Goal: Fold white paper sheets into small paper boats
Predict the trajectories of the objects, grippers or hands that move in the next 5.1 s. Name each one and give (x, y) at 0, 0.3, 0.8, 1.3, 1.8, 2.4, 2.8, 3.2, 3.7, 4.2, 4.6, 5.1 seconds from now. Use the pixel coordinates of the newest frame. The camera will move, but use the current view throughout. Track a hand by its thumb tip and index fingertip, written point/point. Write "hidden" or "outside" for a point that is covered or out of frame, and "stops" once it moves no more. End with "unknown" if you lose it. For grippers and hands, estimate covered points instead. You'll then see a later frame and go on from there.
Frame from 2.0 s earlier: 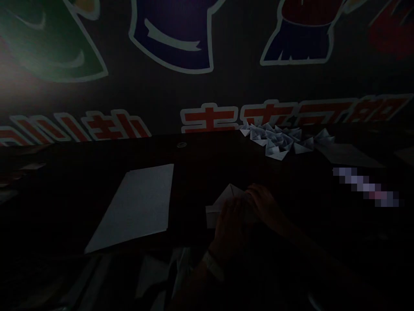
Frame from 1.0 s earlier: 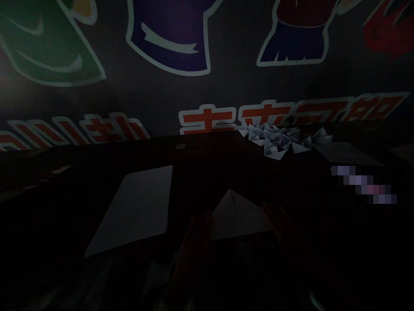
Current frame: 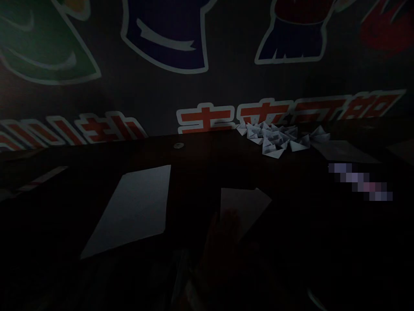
folded white paper: (243, 208) (240, 209) (234, 218) (230, 205) (231, 205) (231, 205) (231, 205) (232, 204) (230, 204) (231, 203) (231, 201) (231, 204)
left hand: (248, 250)/(244, 221) (231, 244)/(237, 221) (216, 243)/(223, 228) (215, 219)/(219, 216) (214, 216)/(215, 212) (214, 215)/(215, 212) (213, 211)/(215, 212) (213, 212)/(215, 212) (228, 228)/(230, 214) (236, 240)/(231, 215) (227, 238)/(233, 218) (218, 242)/(215, 218)
right hand: (240, 276)/(230, 267) (256, 239)/(250, 216) (264, 241)/(251, 230) (257, 215)/(252, 214) (251, 208)/(256, 211) (255, 208)/(257, 210) (255, 205)/(257, 209) (254, 205)/(257, 208) (254, 204)/(255, 206) (255, 203)/(255, 201) (236, 243)/(233, 215) (255, 236)/(257, 210)

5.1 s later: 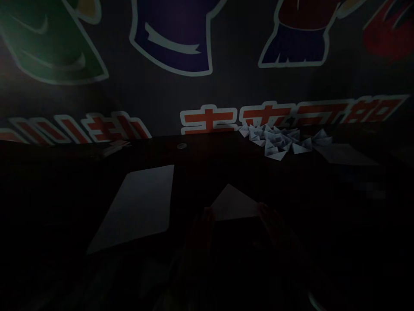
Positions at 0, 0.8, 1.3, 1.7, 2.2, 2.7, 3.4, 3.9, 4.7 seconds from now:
folded white paper: (233, 205) (235, 219) (236, 218) (237, 217) (235, 215) (237, 209) stops
left hand: (220, 241)/(218, 217) (207, 236)/(210, 233) (209, 224)/(207, 226) (242, 235)/(249, 221) (240, 236)/(245, 234) (233, 223)/(231, 220) (218, 226)/(221, 222) (218, 220)/(219, 222) (237, 250)/(241, 229)
right hand: (257, 237)/(259, 211) (271, 234)/(264, 227) (267, 219)/(266, 220) (268, 221)/(266, 220) (269, 236)/(260, 226) (263, 224)/(259, 218) (264, 219)/(263, 220) (261, 214)/(262, 215) (265, 216)/(258, 202)

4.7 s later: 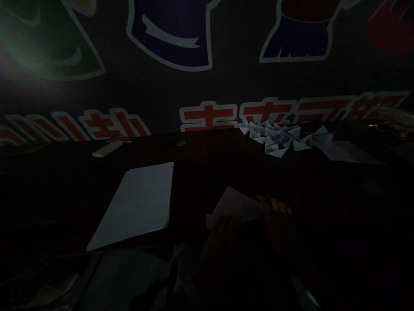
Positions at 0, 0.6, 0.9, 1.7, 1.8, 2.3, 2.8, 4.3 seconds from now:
folded white paper: (235, 206) (237, 208) (238, 207) (236, 209) (235, 210) (239, 217) (234, 202) (233, 185)
left hand: (236, 246)/(241, 225) (233, 243)/(241, 226) (241, 246)/(247, 226) (207, 252)/(209, 232) (211, 249)/(211, 231) (220, 239)/(228, 235) (215, 217)/(225, 215) (233, 196)/(235, 184)
right hand: (265, 213)/(258, 199) (269, 235)/(268, 213) (277, 233)/(276, 213) (257, 239)/(254, 215) (256, 236)/(253, 214) (269, 239)/(257, 230) (258, 212)/(251, 212) (251, 186)/(250, 186)

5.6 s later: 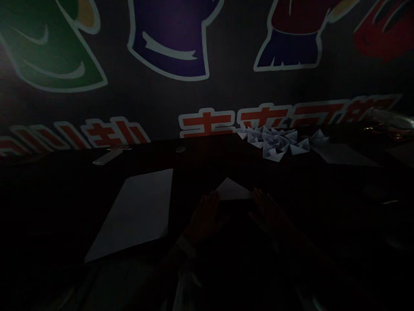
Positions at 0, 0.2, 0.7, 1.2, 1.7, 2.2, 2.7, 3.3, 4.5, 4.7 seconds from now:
folded white paper: (232, 191) (231, 191) (230, 192) (232, 191) (233, 207) (249, 209) (251, 206) (256, 213) (252, 208) (252, 206)
left hand: (228, 219)/(221, 197) (220, 223)/(213, 199) (212, 223)/(209, 202) (218, 200)/(215, 193) (224, 187)/(248, 204) (241, 185)/(240, 191) (240, 182)/(245, 186) (245, 192)/(248, 185) (245, 186)/(246, 194) (246, 188)/(248, 194)
right hand: (251, 213)/(252, 192) (251, 214)/(252, 192) (252, 212)/(250, 194) (255, 194)/(252, 192) (252, 190)/(252, 188) (241, 179)/(239, 176) (247, 176)/(241, 168) (249, 178)/(247, 177) (248, 178)/(246, 182) (250, 177)/(248, 175)

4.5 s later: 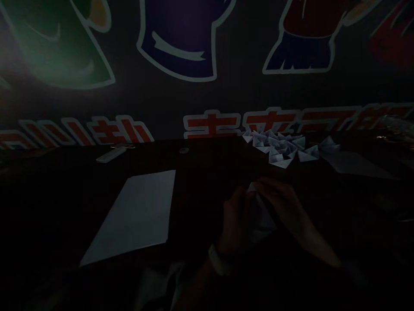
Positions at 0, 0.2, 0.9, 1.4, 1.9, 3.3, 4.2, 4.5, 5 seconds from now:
folded white paper: (259, 219) (259, 216) (258, 214) (256, 212) (239, 193) (263, 225) (269, 229) (266, 233) (268, 227)
left hand: (252, 193)/(253, 202) (253, 197)/(255, 203) (255, 196)/(257, 198) (257, 186)/(260, 189) (202, 168)/(211, 172) (263, 197)/(269, 201) (254, 192)/(261, 197) (259, 193)/(261, 191) (265, 201)/(259, 193)
right hand: (256, 185)/(253, 189) (258, 185)/(255, 183) (260, 188)/(257, 194) (256, 187)/(256, 192) (245, 227)/(246, 201) (268, 185)/(258, 182) (268, 191)/(260, 177) (264, 194)/(255, 181) (268, 189)/(266, 183)

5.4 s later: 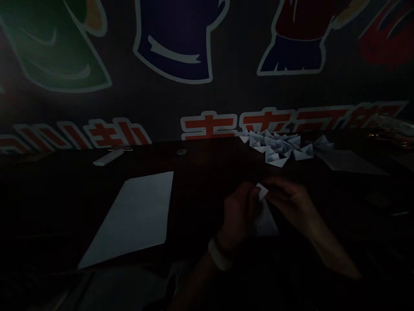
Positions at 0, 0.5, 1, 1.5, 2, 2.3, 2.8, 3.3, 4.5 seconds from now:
folded white paper: (264, 218) (262, 218) (260, 220) (261, 217) (261, 208) (249, 206) (250, 211) (250, 207) (247, 203)
left hand: (257, 191)/(261, 194) (254, 189)/(255, 191) (258, 195)/(258, 197) (253, 194)/(253, 197) (255, 184)/(255, 186) (247, 171)/(249, 173) (248, 175)/(249, 172) (247, 182)/(253, 174) (236, 184)/(243, 176)
right hand: (262, 192)/(260, 187) (262, 189)/(259, 187) (265, 192)/(258, 190) (264, 196)/(258, 191) (259, 186)/(256, 188) (251, 183)/(247, 174) (249, 185)/(249, 176) (254, 180)/(250, 170) (243, 191)/(239, 191)

